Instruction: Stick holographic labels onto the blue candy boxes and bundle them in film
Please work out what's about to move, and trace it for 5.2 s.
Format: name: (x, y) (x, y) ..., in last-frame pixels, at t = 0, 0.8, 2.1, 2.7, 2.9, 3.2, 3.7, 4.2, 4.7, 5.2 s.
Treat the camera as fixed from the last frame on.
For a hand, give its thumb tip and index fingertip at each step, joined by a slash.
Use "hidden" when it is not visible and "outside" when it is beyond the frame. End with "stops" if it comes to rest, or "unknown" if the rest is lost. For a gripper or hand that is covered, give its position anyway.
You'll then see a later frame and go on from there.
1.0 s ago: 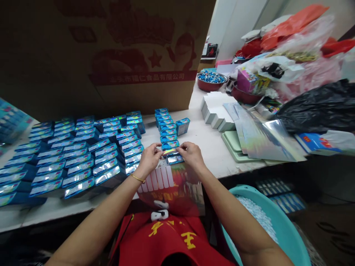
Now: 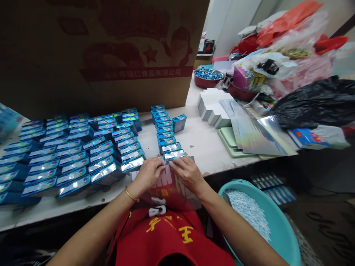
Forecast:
holographic label sheet: (169, 187) (180, 187) (180, 187) (183, 188) (181, 188) (181, 188) (181, 188) (184, 190) (181, 190) (180, 193)
holographic label strip: (168, 169) (172, 155) (165, 142) stops
left hand: (164, 166)/(164, 170) (170, 164)/(167, 149) (155, 141)/(156, 135) (168, 166)/(166, 167) (163, 159)/(164, 160) (159, 145)/(159, 139) (159, 145)/(159, 143) (172, 172)/(168, 170) (170, 168)/(170, 172) (167, 171)/(168, 174)
right hand: (174, 169)/(168, 163) (181, 148)/(180, 152) (173, 141)/(169, 140) (175, 145)/(168, 141) (175, 143)/(169, 140) (172, 141)/(166, 139) (174, 143)/(169, 142) (192, 165)/(187, 160) (192, 170)/(186, 163) (191, 175)/(182, 169)

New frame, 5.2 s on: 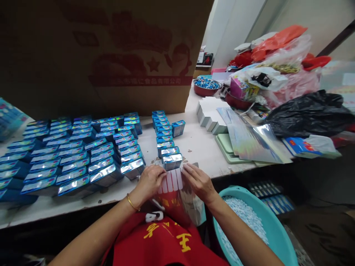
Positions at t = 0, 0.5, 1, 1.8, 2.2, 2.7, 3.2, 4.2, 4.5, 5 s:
holographic label sheet: (177, 196) (177, 190) (177, 190) (177, 190) (183, 191) (160, 181) (155, 177) (156, 180) (156, 180) (160, 186)
holographic label strip: (180, 178) (166, 151) (161, 138) stops
holographic label strip: hidden hidden hidden hidden hidden (170, 159) (167, 143) (162, 134) stops
left hand: (166, 174)/(166, 176) (158, 156)/(162, 153) (155, 139)/(153, 135) (153, 139)/(154, 135) (183, 164)/(181, 159) (169, 154)/(165, 160) (161, 146)/(162, 149) (155, 137)/(155, 133) (157, 137)/(158, 137) (168, 161)/(169, 163)
right hand: (188, 178)/(180, 172) (177, 147)/(177, 150) (166, 136)/(166, 138) (173, 140)/(167, 139) (194, 163)/(193, 162) (175, 158)/(169, 152) (174, 134)/(173, 137) (168, 130)/(167, 130) (173, 132)/(166, 131) (172, 162)/(168, 159)

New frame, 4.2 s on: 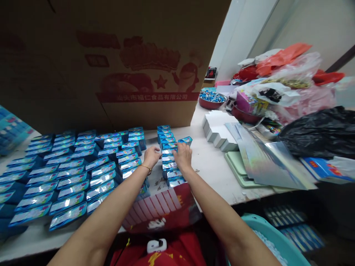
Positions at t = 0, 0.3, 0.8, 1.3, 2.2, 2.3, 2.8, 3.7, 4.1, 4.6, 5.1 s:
holographic label sheet: (161, 208) (161, 208) (166, 217) (162, 218) (165, 219) stops
holographic label strip: hidden hidden hidden (179, 200) (167, 147) (166, 145) (167, 145) (170, 147) stops
left hand: (161, 155)/(161, 151) (163, 158)/(165, 158) (176, 190)/(177, 191) (172, 190)/(173, 192) (163, 149)/(161, 144) (162, 146)/(160, 141) (163, 147)/(161, 142) (163, 171)/(167, 168) (167, 172)/(165, 167) stops
right hand: (175, 149)/(174, 148) (181, 152)/(173, 151) (181, 191)/(176, 187) (188, 203)/(181, 200) (174, 144)/(174, 144) (172, 141)/(172, 142) (173, 143)/(172, 142) (182, 164)/(174, 163) (182, 165)/(177, 163) (177, 164)/(175, 165) (179, 163)/(177, 164)

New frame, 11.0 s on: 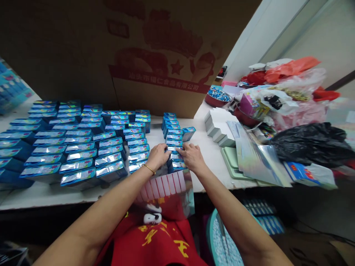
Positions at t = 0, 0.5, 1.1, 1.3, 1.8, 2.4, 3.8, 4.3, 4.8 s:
holographic label sheet: (165, 195) (165, 195) (166, 196) (166, 194) (174, 200) (165, 191) (163, 184) (168, 208) (153, 259)
holographic label strip: hidden hidden hidden (190, 177) (213, 166) (176, 126) (180, 126) hidden hidden
left hand: (170, 151)/(169, 150) (170, 151)/(169, 150) (181, 174)/(180, 174) (180, 171)/(180, 175) (176, 175)/(174, 179) (170, 129)/(167, 127) (171, 162)/(169, 168) (173, 199)/(177, 201) (151, 259)/(157, 255)
right hand: (184, 153)/(178, 149) (182, 153)/(176, 150) (189, 172)/(183, 167) (192, 176)/(183, 171) (209, 167)/(204, 168) (179, 127)/(179, 128) (184, 176)/(182, 166) (199, 219)/(203, 209) (182, 259)/(184, 255)

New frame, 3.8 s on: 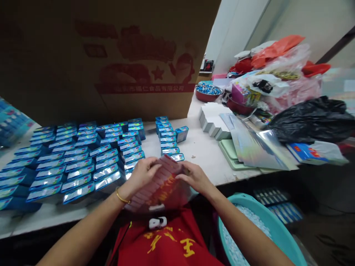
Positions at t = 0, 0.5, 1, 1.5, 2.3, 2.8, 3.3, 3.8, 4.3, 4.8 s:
holographic label sheet: (160, 188) (163, 209) (156, 254) (151, 234) (173, 209) (175, 207) (160, 210) (167, 208) (176, 179) (177, 169)
left hand: (162, 166)/(161, 172) (156, 202)/(163, 203) (137, 262)/(146, 259) (70, 258)/(56, 215) (124, 221)/(126, 198) (127, 211)/(132, 201) (126, 218)/(131, 212) (136, 180)/(136, 180) (152, 156)/(152, 161) (150, 138)/(150, 145)
right hand: (177, 178)/(174, 168) (192, 218)/(190, 208) (181, 261)/(180, 256) (188, 222)/(187, 209) (205, 197)/(206, 181) (205, 190)/(206, 174) (176, 203)/(173, 204) (204, 182)/(205, 187) (190, 147)/(188, 145) (153, 148)/(148, 146)

